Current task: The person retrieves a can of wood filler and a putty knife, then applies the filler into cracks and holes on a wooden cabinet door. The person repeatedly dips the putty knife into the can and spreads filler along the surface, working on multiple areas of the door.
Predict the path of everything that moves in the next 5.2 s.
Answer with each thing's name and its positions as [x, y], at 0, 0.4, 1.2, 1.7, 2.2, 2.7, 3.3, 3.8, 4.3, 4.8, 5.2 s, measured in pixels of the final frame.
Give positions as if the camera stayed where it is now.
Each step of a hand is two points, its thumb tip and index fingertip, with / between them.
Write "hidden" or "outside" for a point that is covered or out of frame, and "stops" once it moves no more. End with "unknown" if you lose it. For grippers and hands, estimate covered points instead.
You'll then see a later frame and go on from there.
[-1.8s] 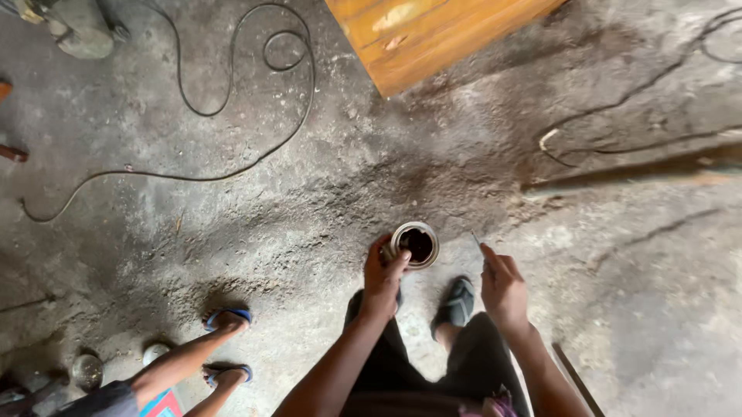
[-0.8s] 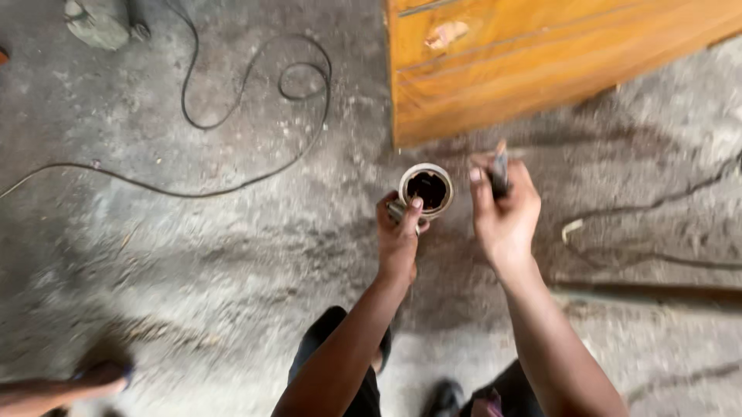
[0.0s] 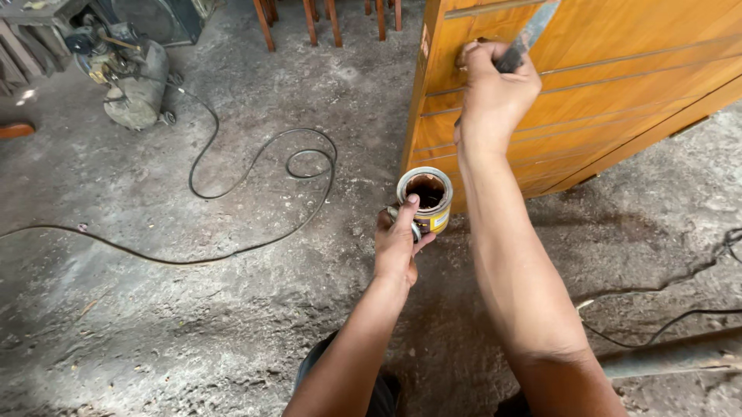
open can of wood filler with yellow label: [425, 199] [421, 197] [421, 197] [421, 196] [421, 197] [416, 198] [417, 199] [412, 198] [448, 209] [477, 221] [481, 223]
putty knife with black handle: [518, 49] [503, 140] [490, 59] [507, 63] [459, 73] [471, 112] [461, 109] [495, 218] [519, 296] [542, 307] [541, 310]
left hand: [412, 200]/[405, 206] [407, 196]/[398, 201] [409, 198]/[399, 202] [409, 197]/[400, 200] [408, 198]/[399, 201] [405, 198]/[396, 200] [405, 199]/[396, 200] [400, 197]/[391, 200] [435, 205]/[430, 207] [465, 213]/[461, 213] [468, 216]/[464, 217]
right hand: [478, 46]/[476, 54] [498, 149]/[500, 139] [490, 71]/[494, 54] [503, 79]/[509, 55] [464, 88]/[466, 64] [481, 106]/[474, 100] [467, 95]/[461, 96] [501, 226]/[498, 210] [521, 305]/[523, 294] [544, 314]/[549, 301] [543, 317]/[547, 305]

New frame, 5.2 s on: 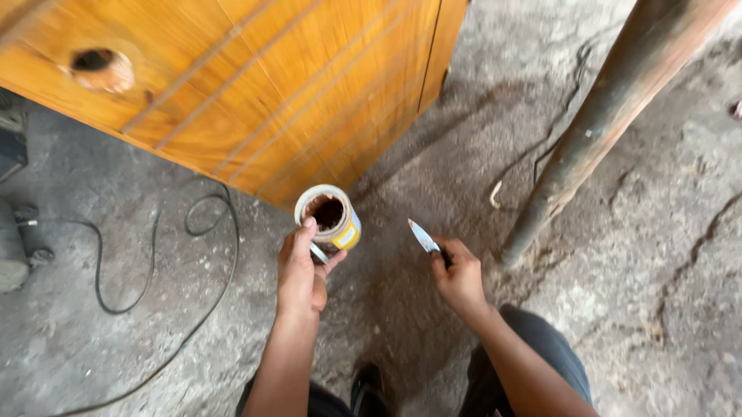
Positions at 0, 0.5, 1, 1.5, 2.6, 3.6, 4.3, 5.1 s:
open can of wood filler with yellow label: [328, 217] [336, 213] [341, 209] [350, 198] [358, 194] [398, 232] outside hidden
putty knife with black handle: [432, 248] [442, 243] [449, 243] [447, 235] [446, 231] [479, 234] outside hidden
left hand: [307, 221]/[313, 218] [316, 215]/[318, 210] [321, 209]/[322, 206] [331, 197]/[329, 192] [340, 190]/[337, 188] [380, 229]/[380, 232] outside/[633, 386] unknown
right hand: [438, 252]/[435, 241] [449, 250]/[447, 238] [454, 252]/[452, 236] [450, 243]/[450, 231] [451, 239]/[450, 225] [479, 248]/[480, 234] outside unknown

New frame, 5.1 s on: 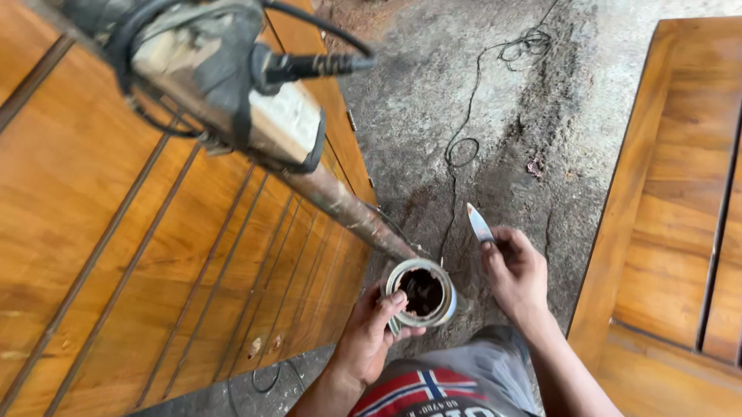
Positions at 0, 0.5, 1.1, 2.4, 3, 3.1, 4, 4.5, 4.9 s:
open can of wood filler with yellow label: [421, 293] [433, 128] [384, 85] [340, 78] [357, 65] [355, 66] [336, 76] [327, 81] [303, 85]
putty knife with black handle: [485, 235] [464, 90] [323, 122] [315, 151] [340, 101] [333, 105] [315, 44] [295, 32] outside
left hand: [394, 296]/[402, 285] [416, 126]/[417, 137] [368, 83]/[371, 101] [331, 77]/[335, 95] [347, 60]/[348, 95] [347, 63]/[347, 93] [331, 71]/[326, 106] [322, 78]/[322, 115] [304, 81]/[299, 121]
right hand: [488, 245]/[487, 236] [468, 97]/[467, 93] [332, 118]/[308, 103] [325, 150]/[298, 135] [346, 106]/[336, 101] [342, 104]/[332, 102] [320, 45]/[309, 42] [302, 33]/[289, 26] outside

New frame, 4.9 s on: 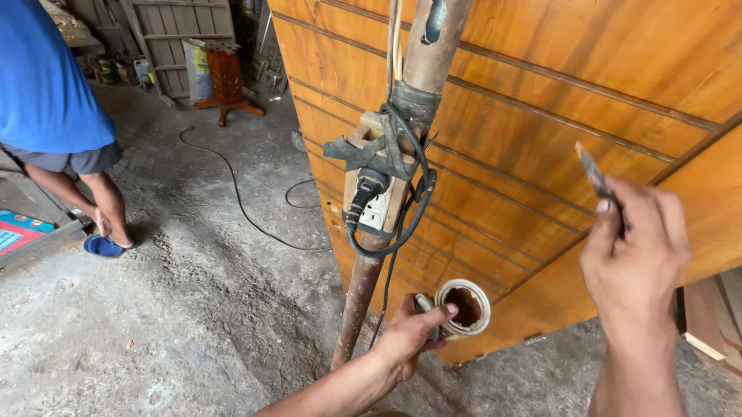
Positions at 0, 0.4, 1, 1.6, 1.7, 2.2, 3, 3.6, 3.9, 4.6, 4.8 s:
open can of wood filler with yellow label: [461, 309] [456, 302] [452, 310] [447, 310] [448, 308] [444, 307] [432, 346] [429, 349] [429, 349] [433, 351] [428, 343]
putty knife with black handle: [602, 188] [589, 112] [598, 69] [603, 72] [605, 69] [617, 56] [509, 291] [467, 302] [464, 373] outside [471, 349]
left hand: [451, 306]/[429, 296] [443, 292]/[436, 289] [438, 296]/[436, 297] [436, 293]/[431, 301] [437, 292]/[433, 299] [431, 292]/[429, 297] [420, 330]/[417, 329] [417, 339]/[409, 339] [418, 338]/[408, 337] [421, 340]/[410, 341] [418, 332]/[410, 336]
right hand: [612, 205]/[610, 183] [601, 134]/[599, 108] [602, 106]/[598, 71] [610, 104]/[603, 67] [611, 101]/[602, 67] [631, 100]/[621, 61] [521, 308]/[516, 291] [479, 297]/[474, 279] [470, 340]/[475, 346] outside [467, 359]/[469, 349]

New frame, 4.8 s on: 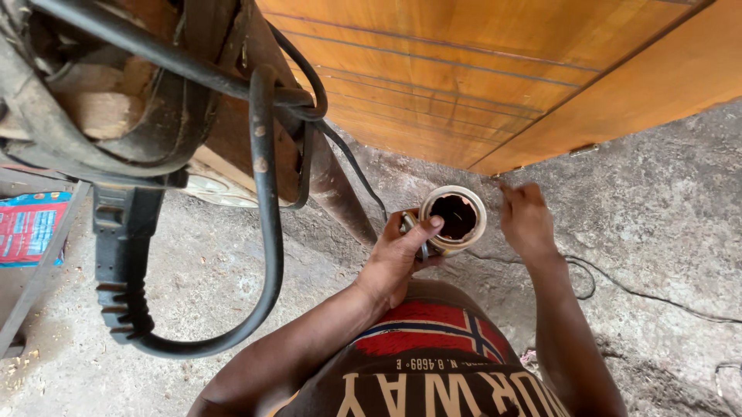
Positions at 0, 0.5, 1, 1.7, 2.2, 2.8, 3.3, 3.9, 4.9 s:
open can of wood filler with yellow label: [452, 220] [438, 213] [438, 212] [439, 211] [434, 210] [440, 216] [435, 217] [471, 235] [610, 313]
putty knife with black handle: [504, 185] [451, 100] [441, 74] [437, 68] [432, 69] [432, 72] [432, 80] [497, 274] [643, 348]
left hand: [435, 220]/[429, 212] [419, 214]/[414, 207] [420, 213]/[415, 207] [417, 213]/[414, 200] [414, 215]/[414, 201] [420, 219]/[411, 201] [415, 217]/[410, 211] [458, 238]/[448, 218] outside
right hand: [502, 198]/[502, 186] [468, 123]/[458, 100] [450, 97]/[439, 73] [448, 91]/[440, 65] [444, 94]/[436, 69] [445, 100]/[438, 69] [446, 104]/[438, 77] [513, 229]/[486, 236] [659, 350]/[620, 324]

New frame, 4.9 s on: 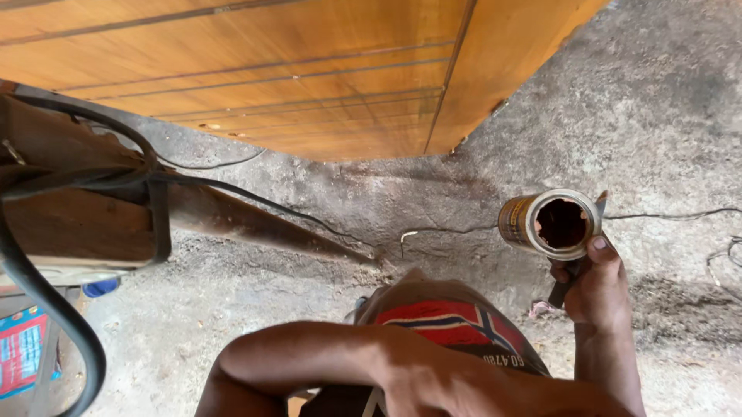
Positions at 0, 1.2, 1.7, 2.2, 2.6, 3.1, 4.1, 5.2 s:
open can of wood filler with yellow label: [550, 224] [522, 164] [522, 123] [521, 133] [478, 144] [395, 151] [358, 149] [365, 193]
putty knife with black handle: [586, 243] [566, 153] [552, 100] [533, 108] outside hidden hidden [455, 87]
left hand: outside [492, 177]/[469, 162] [506, 142]/[481, 135] [510, 153]/[477, 143] [463, 162]/[440, 159] [370, 168]/[361, 163] [334, 167]/[338, 163] [345, 213]/[349, 208]
right hand: [594, 239]/[564, 230] [562, 150]/[536, 144] [540, 106]/[511, 106] [521, 108]/[511, 88] outside unknown

